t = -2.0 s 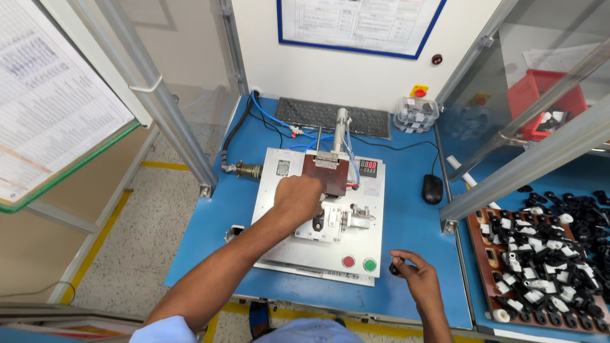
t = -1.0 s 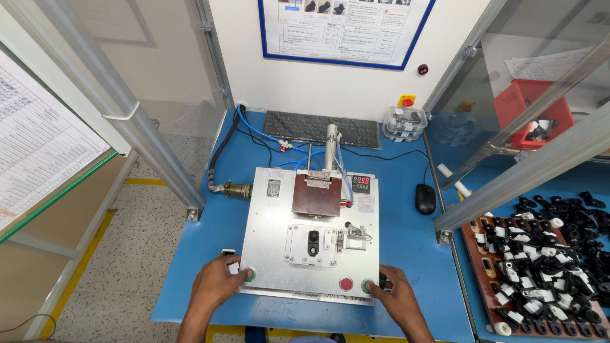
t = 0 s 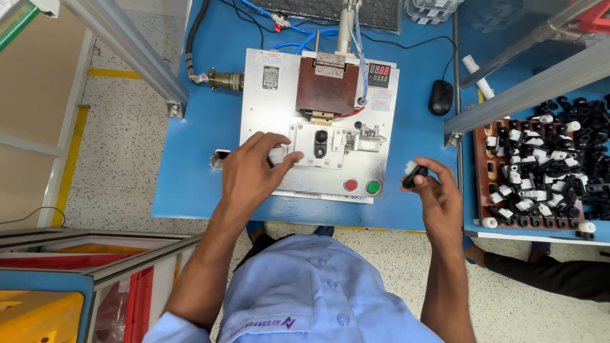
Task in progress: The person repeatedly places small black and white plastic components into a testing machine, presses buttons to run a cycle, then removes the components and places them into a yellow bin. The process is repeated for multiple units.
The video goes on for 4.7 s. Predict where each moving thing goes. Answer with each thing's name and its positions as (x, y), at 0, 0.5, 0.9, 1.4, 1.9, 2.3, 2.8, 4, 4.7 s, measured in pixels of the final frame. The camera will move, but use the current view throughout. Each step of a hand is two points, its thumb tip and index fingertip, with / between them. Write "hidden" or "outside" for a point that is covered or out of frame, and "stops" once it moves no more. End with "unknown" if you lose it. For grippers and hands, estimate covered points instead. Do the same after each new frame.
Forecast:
black and white plastic component: (276, 154) (248, 131) (214, 176) (250, 192) (237, 191) (229, 194) (208, 178) (305, 129) hidden
black and white plastic component: (320, 144) (284, 116) (252, 158) (288, 175) (276, 172) (271, 174) (218, 166) hidden hidden
black and white plastic component: (414, 174) (329, 136) (318, 141) stops
left hand: (298, 160)/(283, 147) (285, 123)/(270, 103) (254, 173)/(236, 148) (290, 195)/(272, 177) (278, 188)/(257, 170) (264, 194)/(250, 169) (236, 167)/(229, 160) (316, 130)/(318, 122) (317, 130)/(313, 108)
right hand: (415, 177)/(416, 161) (333, 137)/(331, 120) (321, 139)/(335, 131) (327, 139)/(338, 135) (326, 140)/(340, 141) (327, 141)/(341, 142) (356, 154)/(368, 155) (375, 183)/(373, 173) (516, 184)/(530, 176)

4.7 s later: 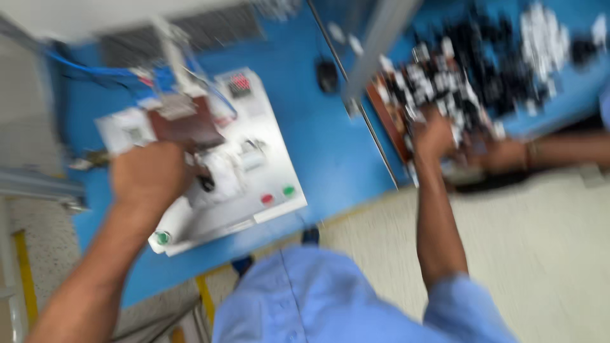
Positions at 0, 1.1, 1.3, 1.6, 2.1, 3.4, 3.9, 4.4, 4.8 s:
black and white plastic component: hidden (134, 260) (142, 252) (147, 248) (144, 230) (80, 279) hidden hidden hidden
black and white plastic component: (204, 177) (204, 177) (204, 177) (204, 177) (204, 177) (112, 240) (171, 260) (178, 267) (174, 269)
black and white plastic component: hidden (324, 200) (315, 196) (314, 193) (313, 184) (201, 182) (211, 180) stops
left hand: (206, 172)/(195, 155) (165, 247)/(147, 247) (171, 240)/(158, 236) (174, 251)/(160, 244) (168, 223)/(149, 216) (105, 245)/(94, 240) (189, 257)/(168, 243) (182, 266)/(169, 238) (183, 266)/(169, 241)
right hand: (422, 126)/(429, 115) (318, 192)/(319, 182) (308, 188)/(309, 181) (300, 195)/(305, 186) (302, 189)/(308, 176) (205, 181)/(219, 164) (214, 177)/(234, 170) (295, 187)/(299, 179) (295, 191)/(294, 190)

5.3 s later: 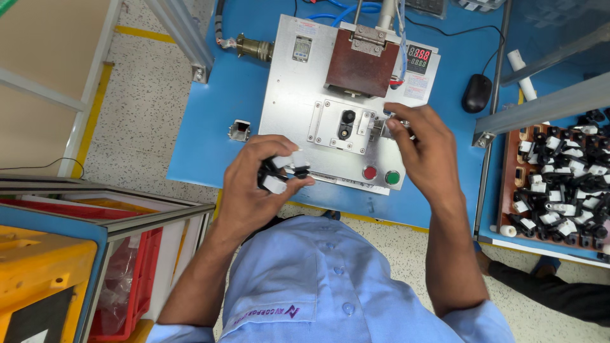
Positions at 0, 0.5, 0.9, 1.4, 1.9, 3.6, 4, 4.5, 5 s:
black and white plastic component: (273, 183) (287, 202) (286, 200) (244, 203) (53, 231) hidden hidden hidden hidden
black and white plastic component: (278, 164) (265, 165) (252, 167) (231, 169) hidden hidden hidden hidden hidden
black and white plastic component: (299, 166) (315, 175) (327, 175) (290, 177) (110, 183) hidden hidden hidden hidden
black and white plastic component: (346, 125) (345, 128) (346, 127) (346, 120) (361, 123) (355, 136) (348, 136) (346, 130) (351, 130)
left hand: (309, 182)/(288, 150) (327, 195)/(317, 184) (332, 197)/(323, 181) (260, 176)/(280, 144) (58, 201)/(73, 190) (71, 196)/(59, 185) (289, 152)/(275, 156) (288, 149)/(275, 155) (281, 150)/(279, 151)
right hand: (392, 127)/(390, 109) (356, 121)/(358, 115) (348, 121)/(360, 116) (348, 113)/(362, 108) (366, 112)/(374, 102) (361, 131)/(374, 125) (348, 131)/(360, 116) (349, 124)/(359, 109) (370, 143)/(365, 127)

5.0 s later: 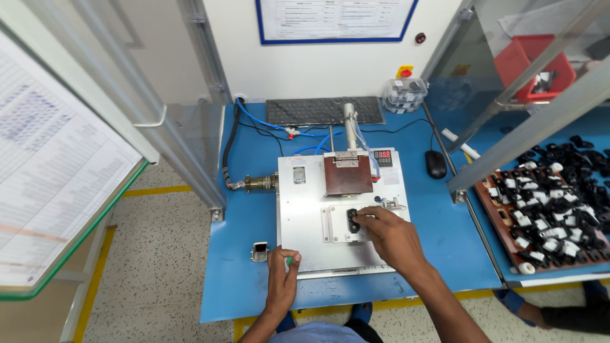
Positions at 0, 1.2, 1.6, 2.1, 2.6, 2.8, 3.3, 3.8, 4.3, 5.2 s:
black and white plastic component: (353, 221) (359, 219) (359, 219) (348, 211) (294, 232) (307, 232) (308, 242) (309, 252) (310, 262) (278, 274)
black and white plastic component: hidden hidden (548, 201) (390, 202) (354, 219) stops
left hand: (298, 254)/(295, 255) (286, 260)/(285, 253) (281, 254)/(273, 246) (349, 212)/(344, 198) (296, 241)/(287, 228) (310, 242)/(306, 228) (377, 274)/(384, 252) (307, 301)/(296, 260) (313, 273)/(307, 260) (260, 272)/(272, 253)
right hand: (372, 227)/(363, 216) (505, 206)/(513, 211) (529, 198)/(544, 194) (389, 204)/(387, 188) (354, 222)/(369, 211) (356, 222)/(370, 212) (357, 220)/(368, 211) (359, 224)/(373, 214) (359, 223)/(374, 213) (362, 219)/(376, 211)

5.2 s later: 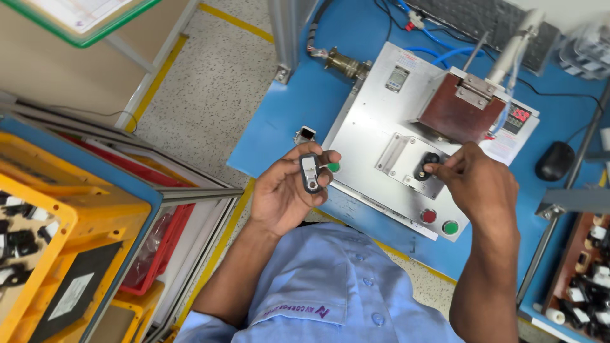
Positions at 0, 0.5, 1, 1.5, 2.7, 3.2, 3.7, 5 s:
black and white plastic component: (311, 172) (99, 173) hidden hidden hidden hidden hidden hidden
black and white plastic component: (426, 167) (456, 169) (455, 187) (427, 164) stops
left hand: (294, 161)/(317, 148) (82, 178)/(72, 170) unknown
right hand: (430, 168)/(453, 170) (458, 168)/(478, 180) (456, 179)/(482, 184) (469, 195)/(477, 186) (440, 217)/(433, 212) (427, 219)/(432, 213) (427, 223)/(437, 212) (461, 226)/(448, 215)

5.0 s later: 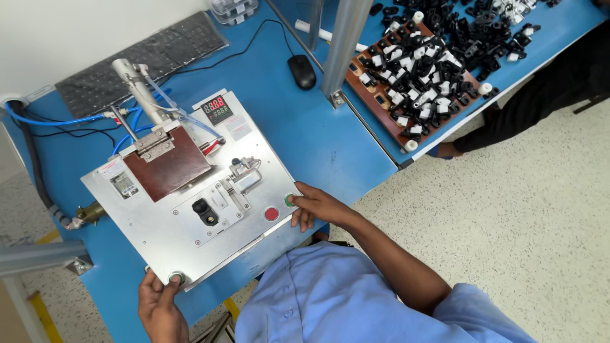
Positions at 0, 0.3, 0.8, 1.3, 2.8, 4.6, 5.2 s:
black and white plastic component: (205, 212) (205, 212) (205, 212) (205, 212) (171, 267) hidden hidden
black and white plastic component: hidden hidden hidden (306, 139) (201, 215) (200, 220) (196, 226)
left hand: (175, 280)/(157, 266) (173, 281)/(156, 267) (177, 275)/(160, 263) (198, 227)/(172, 218) (143, 300)/(139, 281) (189, 233)/(178, 216) (188, 221)/(169, 204)
right hand: (288, 198)/(284, 195) (292, 195)/(289, 190) (376, 65)/(387, 56) (315, 144)/(306, 127) (205, 212)/(210, 202) (284, 214)/(283, 195) (277, 213)/(280, 198)

